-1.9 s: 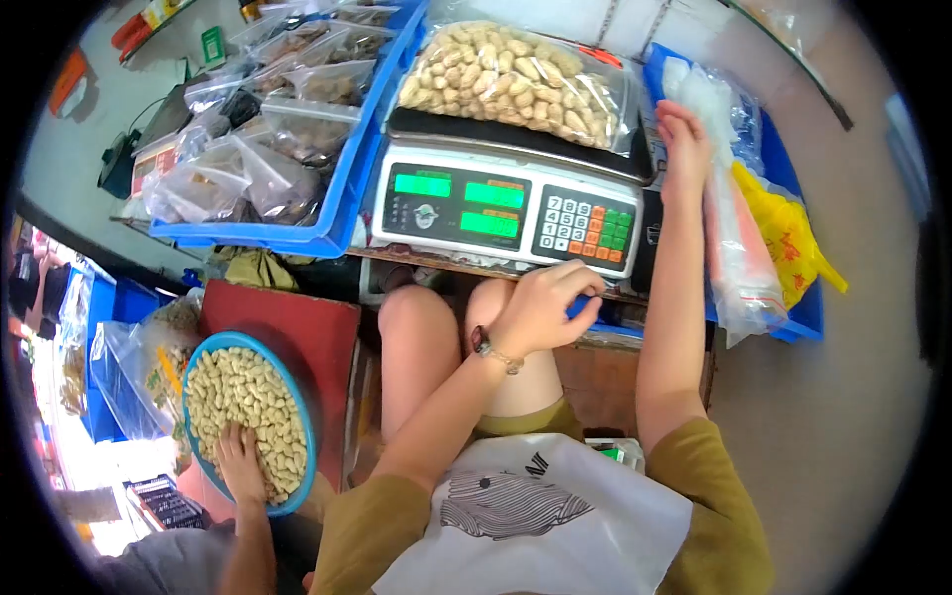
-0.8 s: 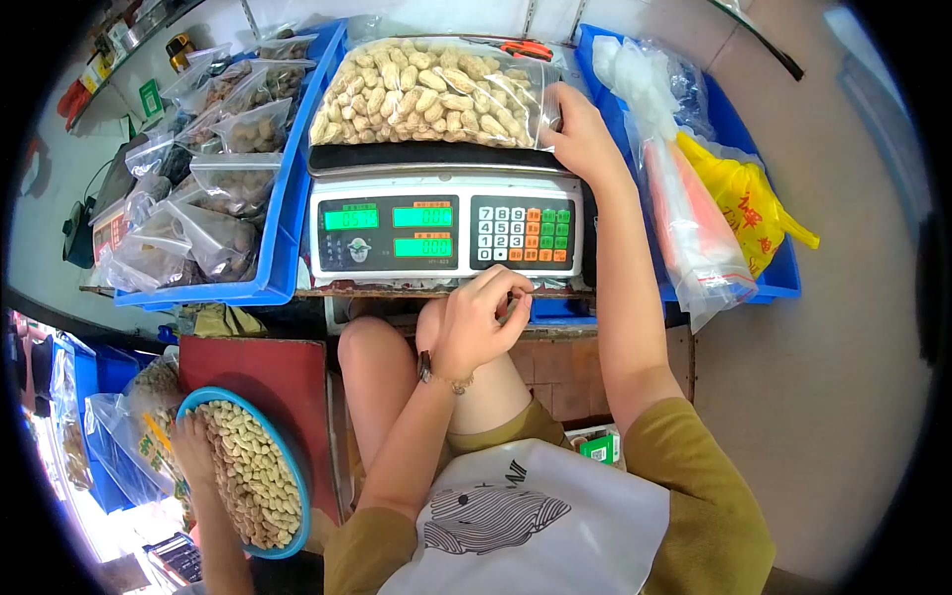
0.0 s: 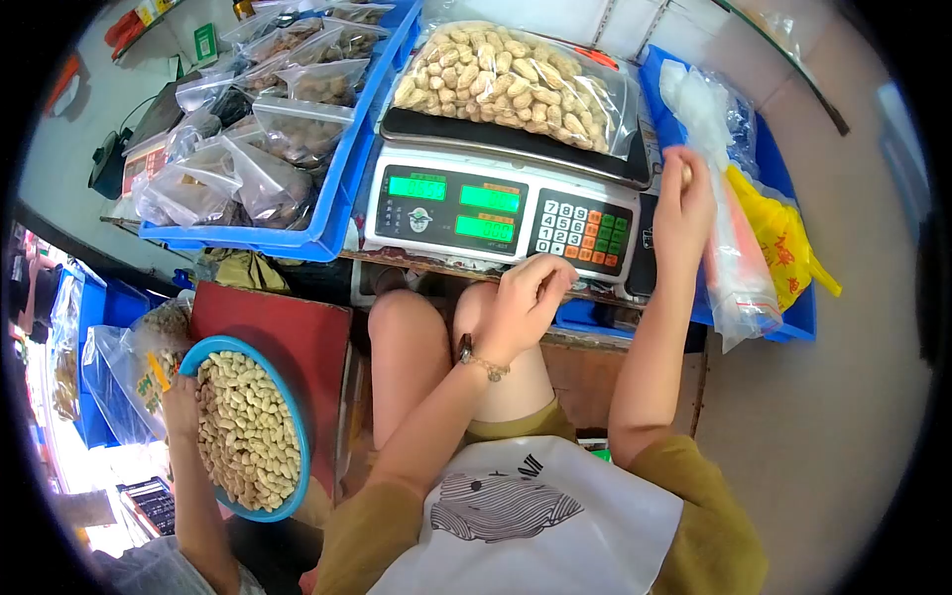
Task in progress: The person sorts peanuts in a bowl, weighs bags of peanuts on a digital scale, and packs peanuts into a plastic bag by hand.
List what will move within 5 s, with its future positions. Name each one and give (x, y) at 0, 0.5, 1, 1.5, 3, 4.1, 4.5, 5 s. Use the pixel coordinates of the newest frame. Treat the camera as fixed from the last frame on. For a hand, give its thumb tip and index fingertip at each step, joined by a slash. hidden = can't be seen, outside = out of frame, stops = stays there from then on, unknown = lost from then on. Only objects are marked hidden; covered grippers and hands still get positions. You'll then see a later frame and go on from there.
full zip bag of peanuts: (510, 86) (510, 86) (510, 86) (510, 86) (475, 44) (434, 369) (442, 365) (446, 344)
left hand: (567, 274)/(569, 276) (551, 298)/(582, 289) (268, 351)/(277, 367) (225, 380)/(211, 377) outside (328, 383)/(316, 350) (326, 368)/(333, 357) (327, 341)/(325, 335)
right hand: (675, 157)/(673, 153) (556, 326)/(560, 320) (567, 343)/(558, 331) (579, 280)/(576, 276) outside (499, 408)/(517, 370) (541, 357)/(551, 347) (563, 304)/(561, 299)

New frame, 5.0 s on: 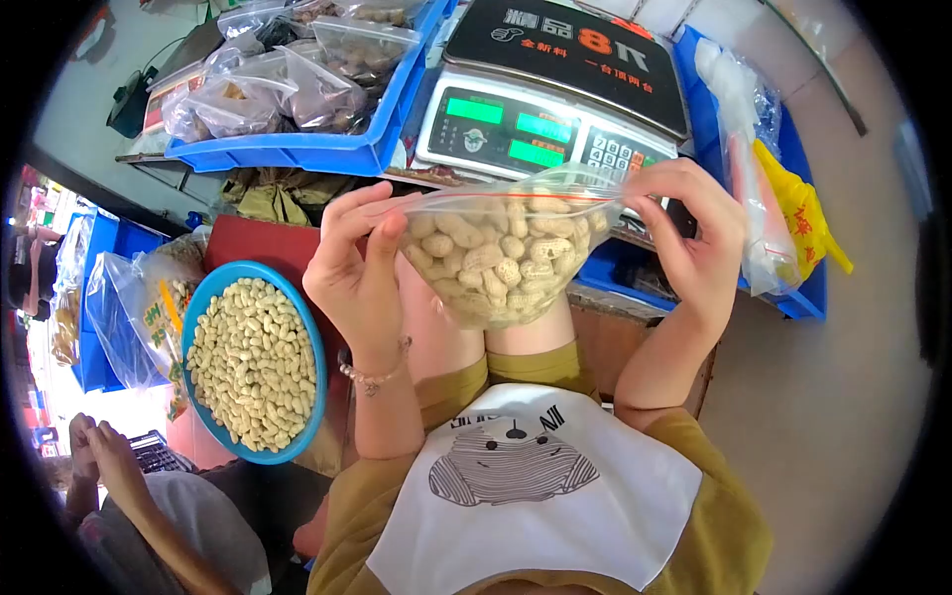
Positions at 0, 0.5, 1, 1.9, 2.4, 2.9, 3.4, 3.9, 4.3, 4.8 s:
full zip bag of peanuts: (503, 250) (480, 258) (480, 261) (480, 269) (477, 269) (475, 270) (470, 272) (476, 277) stops
left hand: (399, 216)/(395, 211) (355, 256)/(347, 248) (349, 259)/(354, 249) (387, 255)/(383, 238) (371, 255)/(361, 248) (357, 258)/(350, 249) (377, 255)/(373, 243) (404, 252)/(395, 240) (411, 249)/(407, 237) (419, 258)/(404, 253)
right hand: (636, 196)/(638, 187) (589, 202)/(596, 193) (575, 208)/(581, 195) (552, 226)/(562, 214) (544, 227)/(552, 208) (539, 231)/(547, 207) (534, 229)/(534, 212) (525, 240)/(527, 222) stops

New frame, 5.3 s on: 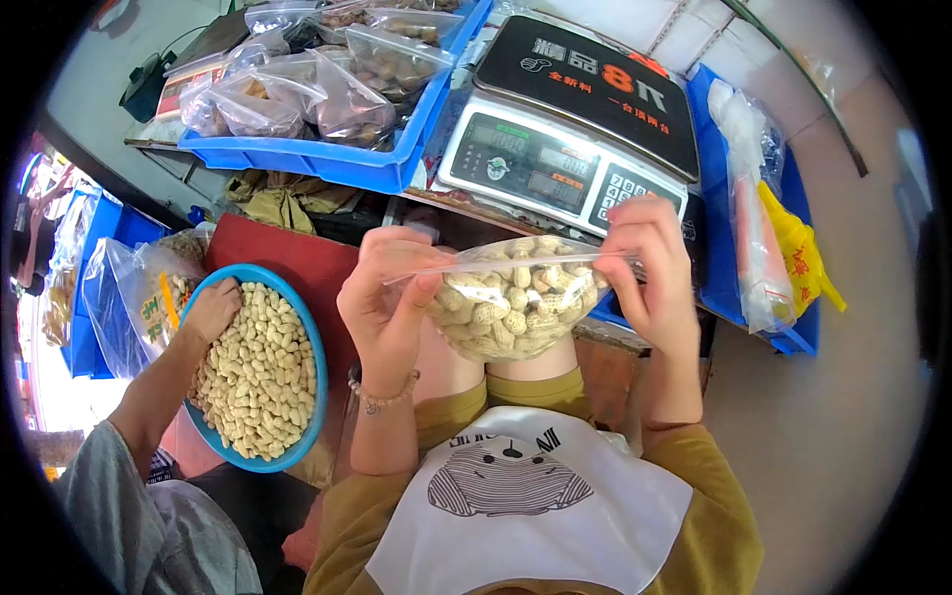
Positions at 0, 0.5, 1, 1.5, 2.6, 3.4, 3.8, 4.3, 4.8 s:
full zip bag of peanuts: (513, 299) (506, 284) (507, 295) (490, 308) (479, 308) (475, 325) (487, 315) (494, 325) (530, 314)
left hand: (448, 275)/(438, 261) (496, 276)/(481, 239) (484, 274)/(479, 257) (479, 282)/(473, 256) (460, 268)/(454, 257) (469, 284)/(468, 269) (466, 262)/(462, 252) (469, 296)/(469, 271) (458, 289)/(463, 275)
right hand: (589, 267)/(609, 253) (514, 332)/(545, 215) (548, 287)/(559, 234) (539, 267)/(537, 257) (505, 259)/(512, 247) (484, 278)/(501, 264) (500, 252)/(506, 247) (522, 296)/(514, 277) (643, 254)/(653, 252)

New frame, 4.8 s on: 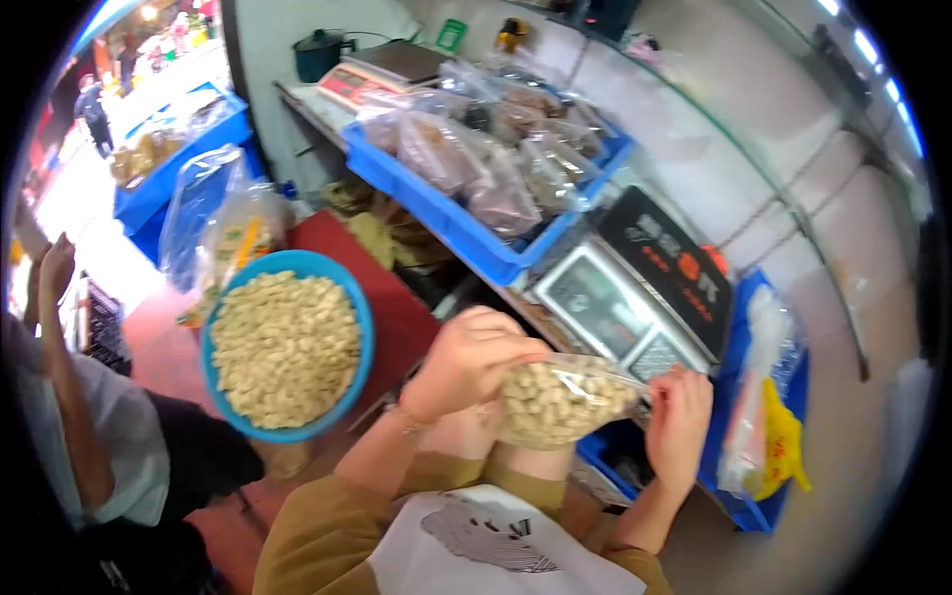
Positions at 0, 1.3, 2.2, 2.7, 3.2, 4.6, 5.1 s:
full zip bag of peanuts: (565, 399) (547, 401) (520, 419) (528, 331) (535, 324) (583, 293) (580, 291)
left hand: (531, 360)/(541, 352) (501, 369)/(516, 359) (530, 446)/(534, 357) (539, 401)/(516, 331) (537, 400)/(512, 304) (574, 377)/(562, 284) (577, 384)/(565, 283)
right hand: (653, 390)/(661, 389) (687, 476)/(706, 470) (522, 466)/(562, 393) (533, 407)/(585, 345) (535, 405)/(575, 331) (589, 397)/(653, 311) (590, 402)/(658, 308)

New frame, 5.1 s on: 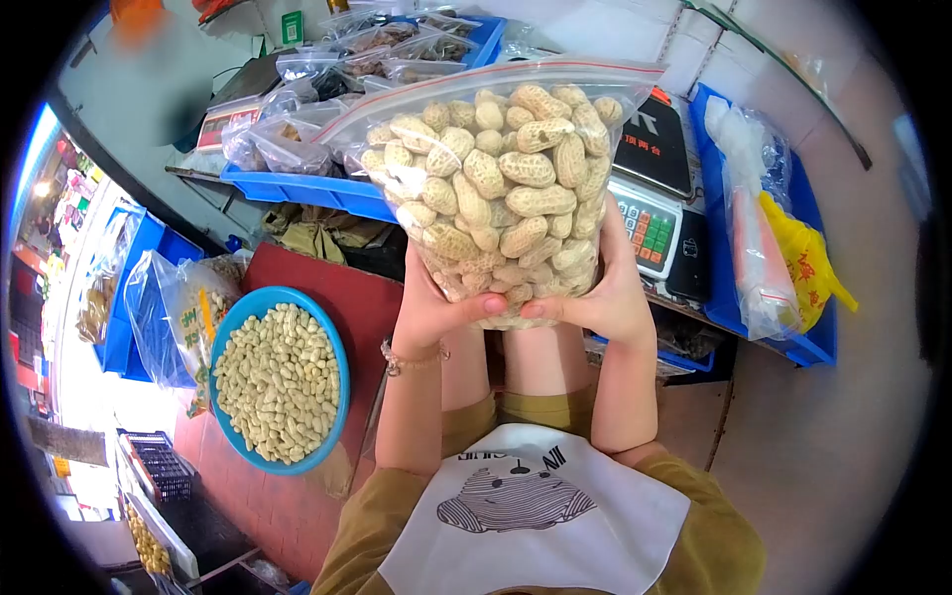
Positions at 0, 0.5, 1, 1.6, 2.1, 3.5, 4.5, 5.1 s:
full zip bag of peanuts: (495, 190) (463, 205) (408, 254) (393, 230) (563, 101) (693, 96) stops
left hand: (502, 300)/(452, 194) (459, 323)/(427, 228) (340, 329)/(385, 255) (343, 321)/(373, 251) (585, 171)/(522, 96) (607, 226)/(602, 240) (395, 400)/(424, 382) (330, 335)/(334, 326)
right hand: (524, 315)/(567, 168) (611, 416)/(640, 318) (483, 483)/(486, 449) (577, 363)/(565, 269) (649, 0)/outside (740, 82)/(744, 90) (556, 312)/(564, 282) (469, 329)/(467, 303)

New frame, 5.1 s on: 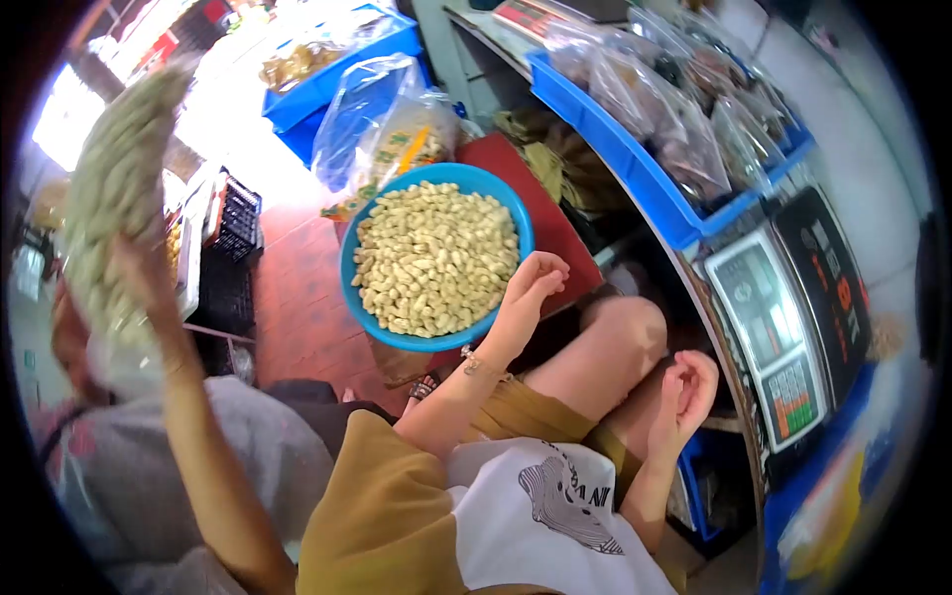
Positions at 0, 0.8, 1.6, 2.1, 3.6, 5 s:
partly filled zip bag of peanuts: (119, 216) (119, 216) (119, 216) (119, 216) (817, 253) (845, 289)
left hand: (555, 275)/(562, 271) (589, 258)/(630, 244) (694, 348)/(701, 348) (698, 269)/(703, 262) (819, 284)/(813, 300) (843, 314)/(832, 326)
right hand: (670, 374)/(686, 355) (787, 359)/(778, 328) (679, 387)/(683, 386) (808, 258)/(825, 260) (811, 312)/(830, 315) unknown

